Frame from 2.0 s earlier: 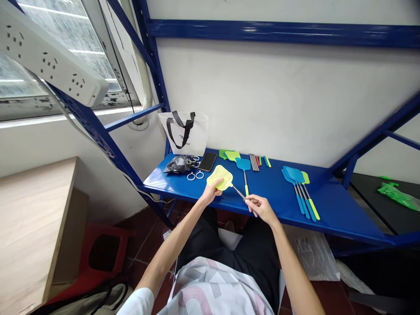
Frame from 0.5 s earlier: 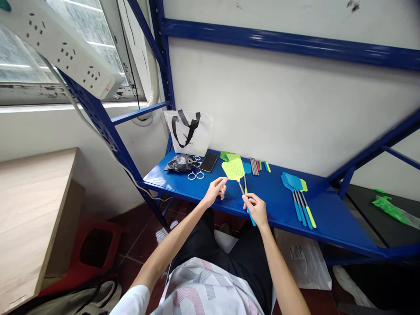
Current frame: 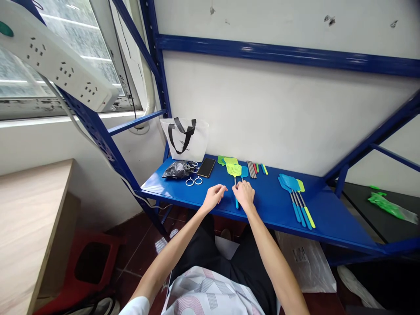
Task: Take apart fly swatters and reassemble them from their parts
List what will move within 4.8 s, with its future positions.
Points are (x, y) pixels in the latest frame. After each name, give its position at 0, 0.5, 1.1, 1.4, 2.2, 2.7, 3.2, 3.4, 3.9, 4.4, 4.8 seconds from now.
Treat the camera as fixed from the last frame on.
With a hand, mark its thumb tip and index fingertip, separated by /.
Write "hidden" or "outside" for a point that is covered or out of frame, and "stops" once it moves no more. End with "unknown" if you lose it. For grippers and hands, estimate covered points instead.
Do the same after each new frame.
right hand: (236, 185)/(236, 188) (255, 198)/(253, 194) stops

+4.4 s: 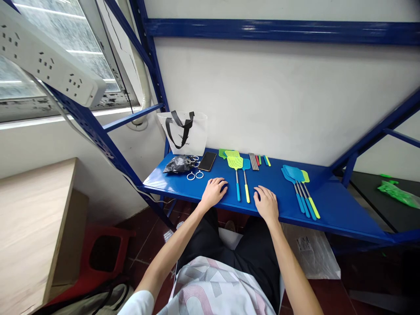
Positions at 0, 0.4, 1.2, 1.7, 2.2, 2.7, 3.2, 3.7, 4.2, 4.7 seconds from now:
fly swatter with yellow head and blue handle: (237, 177) (237, 177) (246, 177) (240, 179) (238, 185) (240, 187) (240, 188) (240, 187) (240, 188) (239, 182)
left hand: (227, 186)/(229, 184) (227, 186)/(229, 184) (228, 187)/(230, 184) (223, 183)/(223, 180) (230, 186)/(228, 181) (224, 183)/(224, 180) (216, 181)/(218, 177) (217, 181)/(218, 176) (219, 181)/(218, 177) (223, 177)/(224, 174)
right hand: (257, 192)/(254, 188) (257, 191)/(254, 188) (247, 178)/(243, 174) (247, 182)/(238, 181) (244, 186)/(237, 184) (265, 189)/(260, 187) (275, 192)/(270, 185) (271, 193)/(266, 186) (258, 193)/(257, 190) (258, 190)/(256, 189)

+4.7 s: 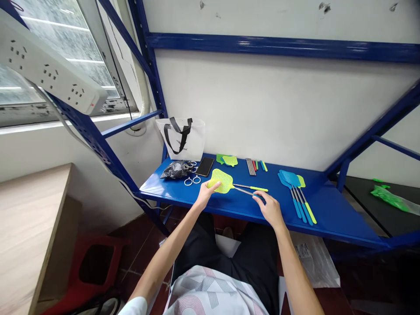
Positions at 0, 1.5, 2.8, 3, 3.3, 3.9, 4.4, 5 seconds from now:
fly swatter with yellow head and blue handle: (236, 188) (223, 188) (220, 187) (225, 190) (228, 189) (229, 191) (211, 183) (223, 188)
left hand: (220, 183)/(221, 180) (209, 174)/(211, 175) (205, 173)/(208, 174) (213, 176)/(217, 180) (225, 183)/(227, 183) (232, 189)/(234, 189) (192, 165)/(195, 168) (192, 168)/(196, 172)
right hand: (255, 196)/(253, 195) (241, 203)/(238, 201) (240, 203)/(236, 199) (239, 203)/(234, 199) (241, 201)/(237, 198) (238, 201)/(236, 205) (245, 204)/(246, 214) (265, 210)/(266, 218)

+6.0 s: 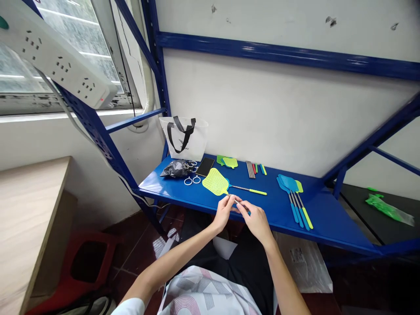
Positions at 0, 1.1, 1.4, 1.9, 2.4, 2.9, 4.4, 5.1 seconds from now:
fly swatter with yellow head and blue handle: (229, 196) (225, 189) (229, 188) (228, 187) (228, 190) (226, 196) (215, 185) (225, 191)
left hand: (235, 195)/(240, 200) (185, 163)/(189, 169) (192, 165)/(196, 169) (191, 165)/(196, 170) (201, 173)/(206, 179) (227, 193)/(234, 199) (171, 160)/(178, 166) (220, 183)/(228, 189)
right hand: (238, 205)/(235, 206) (278, 216)/(279, 224) (281, 215)/(280, 217) (282, 215)/(279, 216) (274, 213)/(271, 214) (244, 207)/(240, 208) (276, 214)/(273, 216) (251, 207)/(247, 208)

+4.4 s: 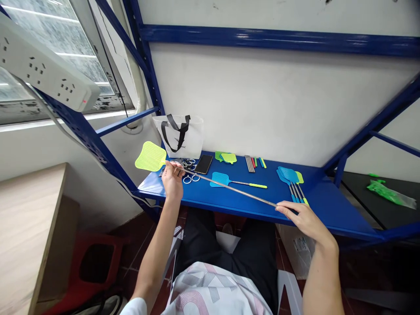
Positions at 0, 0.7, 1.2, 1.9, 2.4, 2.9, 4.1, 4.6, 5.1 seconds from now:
fly swatter with yellow head and blue handle: (213, 182) (224, 187) (231, 192) (234, 195) (234, 195) (234, 195) (233, 186) (228, 190) (215, 179)
fly swatter with blue head and yellow handle: (238, 182) (238, 182) (238, 182) (238, 182) (238, 182) (238, 182) (233, 186) (228, 189) (215, 179)
left hand: (167, 160)/(174, 165) (218, 180)/(226, 185) (234, 190)/(242, 196) (211, 178)/(210, 188) (211, 179)/(210, 189) (212, 180)/(211, 190) (228, 185)/(233, 189) (230, 185)/(234, 190) (205, 169)/(211, 173)
right hand: (276, 207)/(273, 209) (251, 201)/(247, 203) (241, 199)/(237, 199) (245, 194)/(243, 192) (270, 191)/(267, 191) (262, 190)/(258, 188) (244, 196)/(242, 194) (237, 200)/(232, 201) (243, 200)/(238, 199)

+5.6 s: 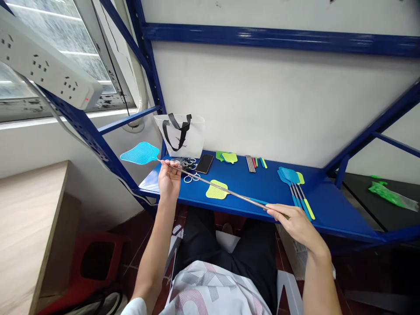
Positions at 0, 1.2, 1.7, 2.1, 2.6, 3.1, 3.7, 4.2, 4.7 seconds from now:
fly swatter with yellow head and blue handle: (205, 181) (228, 191) (222, 188) (203, 179) (210, 181) (225, 188) (227, 190) (210, 179) (207, 183)
fly swatter with blue head and yellow handle: (205, 181) (228, 191) (222, 188) (203, 179) (210, 181) (225, 188) (227, 190) (210, 179) (207, 183)
left hand: (163, 157)/(169, 163) (230, 191)/(237, 194) (219, 179)/(224, 185) (157, 159)/(166, 166) (167, 161)/(174, 166) (226, 189)/(234, 196) (229, 188)/(236, 195) (187, 163)/(193, 170) (148, 161)/(158, 164)
right hand: (269, 210)/(263, 207) (240, 201)/(232, 198) (241, 200)/(235, 197) (270, 205)/(266, 203) (274, 206)/(271, 204) (249, 205)/(246, 203) (239, 202)/(232, 200) (260, 202)/(255, 204) (290, 212)/(285, 211)

